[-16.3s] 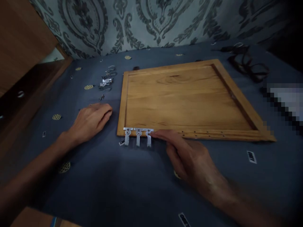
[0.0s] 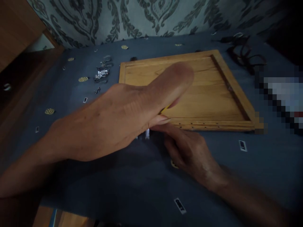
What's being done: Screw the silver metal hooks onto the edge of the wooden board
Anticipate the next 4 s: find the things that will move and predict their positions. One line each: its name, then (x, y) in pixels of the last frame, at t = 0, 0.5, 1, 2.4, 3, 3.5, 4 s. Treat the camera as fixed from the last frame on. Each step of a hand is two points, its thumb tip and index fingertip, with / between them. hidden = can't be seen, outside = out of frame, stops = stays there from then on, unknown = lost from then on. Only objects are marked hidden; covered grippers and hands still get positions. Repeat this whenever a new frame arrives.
yellow and black screwdriver: hidden hidden (112, 75) (102, 107) (108, 114) (76, 101) hidden

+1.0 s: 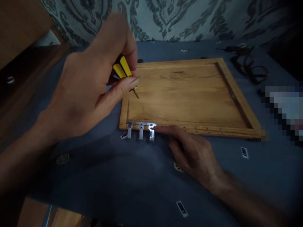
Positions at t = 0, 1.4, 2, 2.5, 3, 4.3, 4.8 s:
yellow and black screwdriver: (126, 75) (107, 107) (113, 113) (84, 98) hidden (153, 93) hidden
left hand: (132, 76)/(132, 70) (110, 106)/(114, 105) (114, 118)/(118, 114) (104, 99)/(104, 96) unknown

